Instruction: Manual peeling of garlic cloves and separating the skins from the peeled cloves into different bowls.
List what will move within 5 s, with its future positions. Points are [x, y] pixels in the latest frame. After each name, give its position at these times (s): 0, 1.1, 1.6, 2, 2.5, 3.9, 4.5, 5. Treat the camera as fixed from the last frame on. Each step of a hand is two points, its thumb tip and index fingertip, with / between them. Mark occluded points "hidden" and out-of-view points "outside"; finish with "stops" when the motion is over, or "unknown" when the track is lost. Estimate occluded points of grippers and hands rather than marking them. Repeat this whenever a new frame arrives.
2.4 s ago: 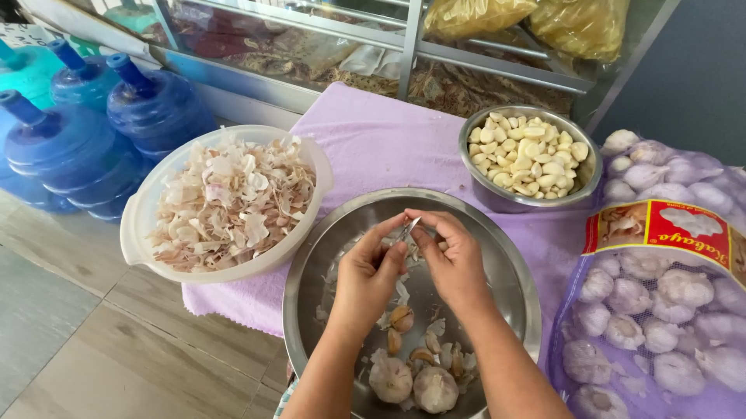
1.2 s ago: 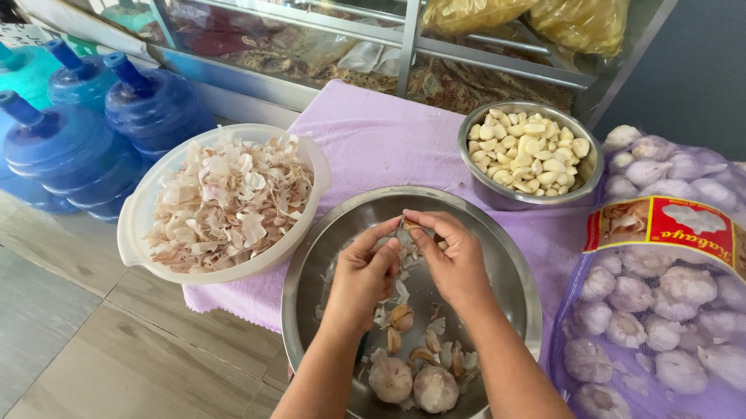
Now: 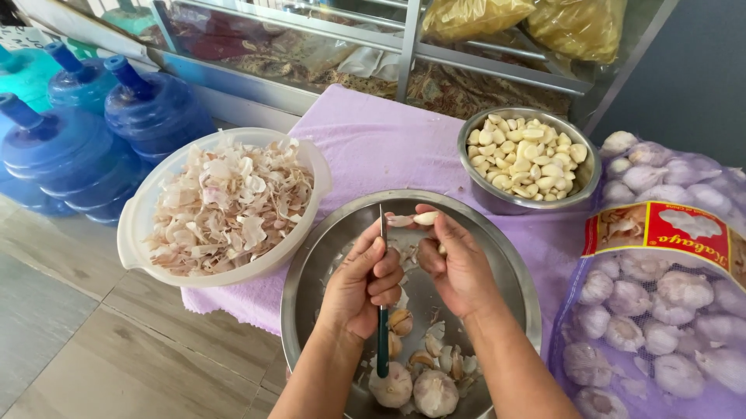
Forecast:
small paring knife with dark green handle: [382, 279] [404, 238] [379, 238] [397, 235] [401, 237] [392, 228] [388, 233] [404, 238]
garlic clove: hidden hidden hidden hidden hidden hidden [432, 340] [424, 238]
left hand: [379, 241]/[390, 214] [404, 251]/[409, 223] [378, 238]/[383, 212] [396, 244]/[399, 215] [400, 248]/[404, 222] [389, 239]/[383, 223] [389, 241]/[388, 231] [399, 250]/[405, 233]
right hand: [439, 218]/[419, 209] [413, 232]/[405, 214] [433, 229]/[421, 211] [430, 229]/[414, 211] [428, 227]/[414, 209] [499, 175]/[491, 171] [439, 356]/[426, 341] [429, 238]/[424, 219]

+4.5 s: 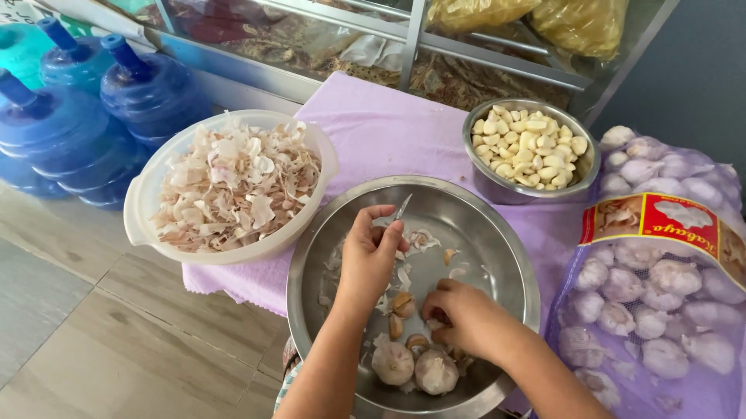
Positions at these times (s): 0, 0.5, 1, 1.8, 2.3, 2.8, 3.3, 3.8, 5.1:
small paring knife with dark green handle: [397, 216] [413, 222] [418, 233] [416, 228] [418, 231] [416, 237] [442, 265] [446, 307] [447, 327]
garlic clove: [435, 322] [431, 223] [424, 220] [425, 215] [424, 223] [425, 226] [446, 248] [453, 283] [442, 300]
left hand: [399, 224]/[397, 215] [408, 234]/[414, 217] [419, 242]/[422, 210] [419, 238]/[425, 208] [424, 239]/[431, 218] [422, 242]/[428, 225] [444, 277]/[448, 251] [447, 319]/[449, 283] [448, 337]/[460, 314]
right hand: [442, 338]/[430, 323] [436, 223]/[431, 205] [432, 215]/[422, 203] [435, 215]/[428, 201] [433, 217]/[426, 206] [428, 222]/[425, 215] [454, 244]/[452, 237] [461, 284]/[458, 269] [460, 303]/[446, 290]

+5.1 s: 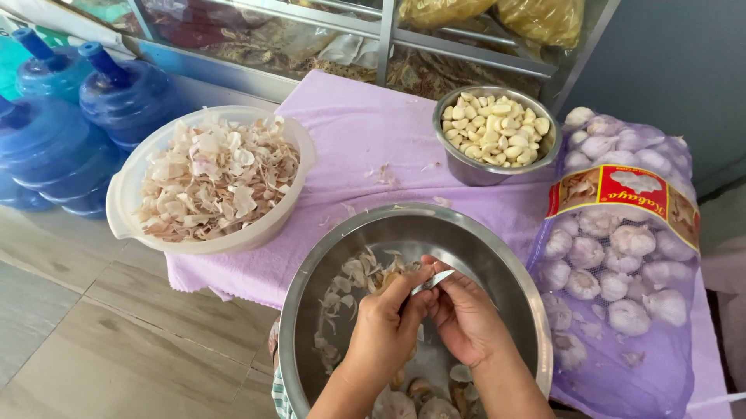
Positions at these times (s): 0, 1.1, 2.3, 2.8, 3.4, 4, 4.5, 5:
small paring knife with dark green handle: [423, 285] [376, 249] [414, 275] [402, 261] [398, 262] [416, 277] stops
left hand: [424, 295]/[434, 272] [379, 264]/[384, 249] [414, 286]/[426, 263] [398, 275]/[405, 255] [397, 274]/[398, 255] [417, 289]/[425, 259] stops
right hand: [438, 270]/[425, 260] [426, 275]/[415, 252] [431, 267]/[425, 249] [423, 273]/[414, 253] [428, 267]/[421, 251] stops

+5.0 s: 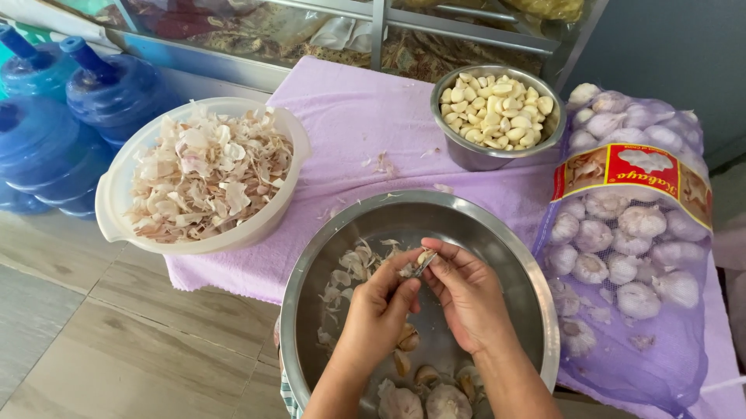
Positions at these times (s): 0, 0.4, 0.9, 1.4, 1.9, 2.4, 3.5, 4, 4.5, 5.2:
garlic clove: [424, 257] [428, 258] [425, 260] [417, 259] [421, 256] [419, 257] [415, 259] [416, 259] [422, 255] [442, 248]
left hand: [415, 284]/[425, 253] [415, 286]/[426, 254] [415, 287]/[425, 258] [406, 275]/[417, 254] [415, 288]/[421, 254] [415, 285]/[419, 259] [407, 281]/[416, 259] [404, 278]/[412, 258] [408, 281]/[420, 260] [403, 275]/[409, 256]
right hand: [431, 261]/[426, 243] [434, 259]/[428, 242] [432, 259]/[425, 247] [428, 260]/[421, 247] [429, 268]/[428, 240] [423, 270]/[421, 244] [419, 270]/[419, 252] [424, 265]/[417, 247] [427, 259]/[417, 248] [450, 246]/[446, 236]

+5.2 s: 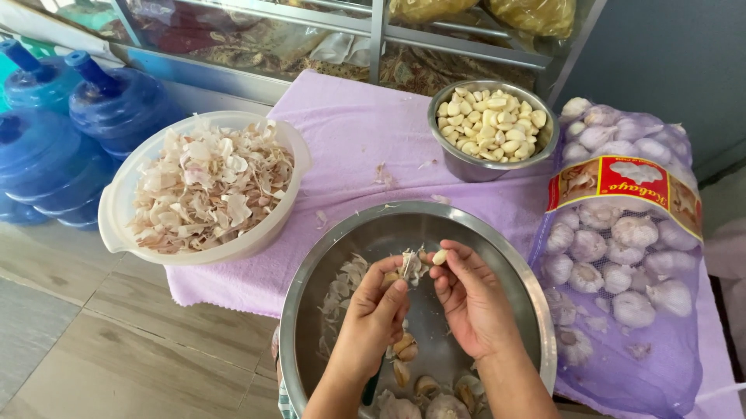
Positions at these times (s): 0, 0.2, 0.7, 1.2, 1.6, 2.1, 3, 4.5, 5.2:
small paring knife with dark green handle: [401, 277] [397, 270] [390, 263] [407, 270] [415, 281] [421, 276] [376, 328] [390, 277] [404, 274]
garlic clove: [439, 257] [449, 243] hidden hidden hidden hidden hidden hidden hidden
small garlic clove: [390, 278] [387, 271] [402, 266] [415, 262] [427, 251] [422, 253] [415, 258] [423, 263] [421, 258]
left hand: [402, 284]/[408, 265] [398, 277]/[404, 258] [390, 270]/[399, 255] [407, 280]/[417, 255] [410, 290]/[416, 260] [407, 292]/[420, 262] [391, 279]/[391, 246] [392, 281]/[397, 259] [402, 284]/[409, 260]
right hand: [448, 255]/[443, 245] [460, 248]/[459, 236] [492, 187]/[483, 170] [418, 266]/[422, 261] [429, 259]/[429, 252] [430, 264]/[425, 254] [420, 270]/[418, 257] [427, 268]/[423, 251] [428, 267]/[424, 246]

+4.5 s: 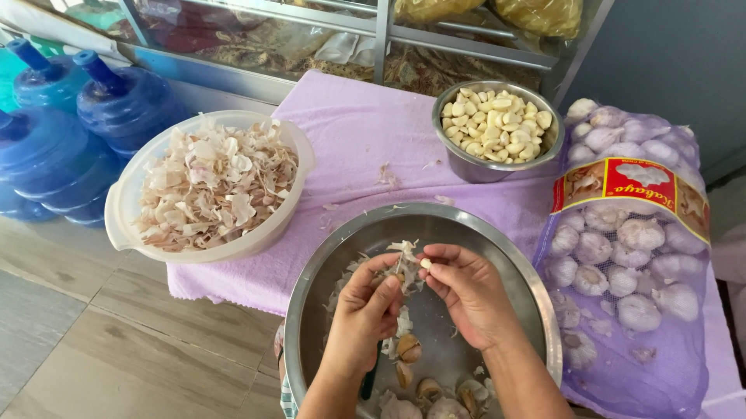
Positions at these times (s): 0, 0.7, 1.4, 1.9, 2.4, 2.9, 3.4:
small paring knife with dark green handle: [393, 277] [406, 274] [276, 216] [201, 179] [200, 192] [229, 224] [304, 306]
small garlic clove: [425, 263] [424, 258] [523, 99] hidden hidden hidden hidden
large steel basin: [423, 333] [423, 333] [423, 333] [423, 333] [423, 333] [423, 333] [397, 287]
garlic skin scraps: [387, 176] [387, 176] [387, 176] [381, 169] [379, 177] [322, 208] [267, 129]
left hand: [394, 281]/[400, 259] [405, 284]/[412, 260] [298, 228]/[298, 199] [204, 191]/[194, 182] [201, 206]/[188, 176] [234, 235]/[220, 200] [324, 314]/[300, 287]
right hand: [430, 268]/[426, 251] [431, 267]/[427, 246] [514, 102]/[519, 77] [381, 182]/[374, 166] [372, 183]/[370, 182] [323, 218]/[320, 212] [267, 135]/[271, 133]

